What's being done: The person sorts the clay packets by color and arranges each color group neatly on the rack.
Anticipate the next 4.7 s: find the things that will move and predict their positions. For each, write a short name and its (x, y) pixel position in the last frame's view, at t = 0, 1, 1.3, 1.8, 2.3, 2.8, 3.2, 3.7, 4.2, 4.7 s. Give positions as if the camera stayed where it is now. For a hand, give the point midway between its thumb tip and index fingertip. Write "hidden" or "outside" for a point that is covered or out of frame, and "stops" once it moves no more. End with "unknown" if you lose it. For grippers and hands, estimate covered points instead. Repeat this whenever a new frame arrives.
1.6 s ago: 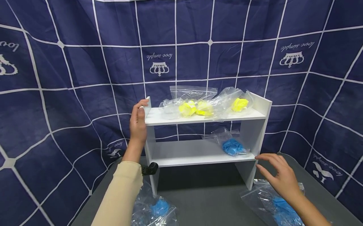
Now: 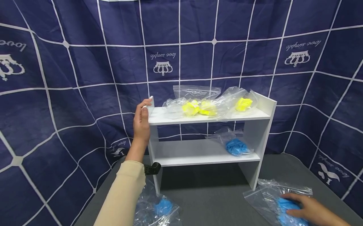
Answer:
blue clay packet in clear bag: (288, 208) (292, 195) (294, 188) (274, 174) (234, 153) (221, 147) (218, 147) stops
right hand: (286, 208) (287, 192) (288, 184) (267, 171) (230, 149) (216, 142) (213, 143) (212, 145) (224, 144) (242, 155)

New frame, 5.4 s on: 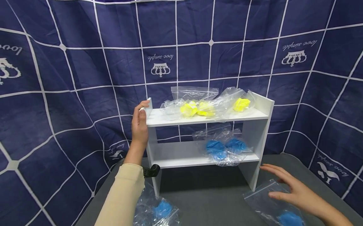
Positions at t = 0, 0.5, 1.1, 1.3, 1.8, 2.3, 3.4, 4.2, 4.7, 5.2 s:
blue clay packet in clear bag: (290, 219) (290, 219) (291, 219) (291, 220) (290, 220) (288, 219) (264, 187) (234, 158) (228, 144) (229, 144)
right hand: (266, 182) (282, 206) outside outside outside (281, 225) (260, 190) (232, 160) (229, 142) (229, 142)

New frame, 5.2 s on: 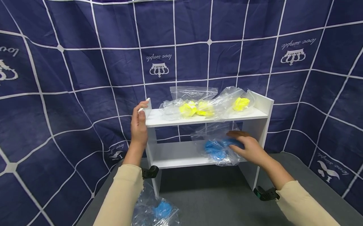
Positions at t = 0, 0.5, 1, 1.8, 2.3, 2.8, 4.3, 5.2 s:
blue clay packet in clear bag: hidden hidden hidden hidden (129, 202) (129, 202) (125, 202) (164, 177)
left hand: (141, 109) (141, 109) (140, 109) (136, 122) (137, 158) (128, 193) (122, 202) (160, 176)
right hand: (229, 142) (269, 106) (262, 98) (261, 100) (260, 101) (260, 102) (258, 105) (259, 104)

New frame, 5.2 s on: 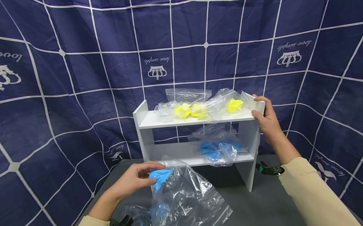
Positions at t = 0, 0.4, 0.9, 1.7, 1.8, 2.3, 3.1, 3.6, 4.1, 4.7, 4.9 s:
blue clay packet in clear bag: (161, 177) (172, 156) (172, 148) (172, 156) stops
blue clay packet in clear bag: (159, 211) (159, 211) (159, 211) (159, 211) (159, 211) (159, 211) (158, 211) (157, 213) (165, 205) (165, 157) (169, 148)
left hand: (157, 176) (167, 157) (167, 151) (168, 152) (167, 153) (162, 175) (155, 217) (155, 219) (162, 209) (161, 162) (166, 151)

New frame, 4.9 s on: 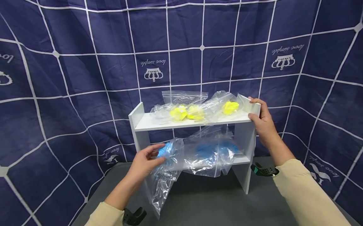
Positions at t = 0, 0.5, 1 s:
blue clay packet in clear bag: (166, 151) (171, 144) (171, 148)
left hand: (162, 153) (169, 146) (171, 148)

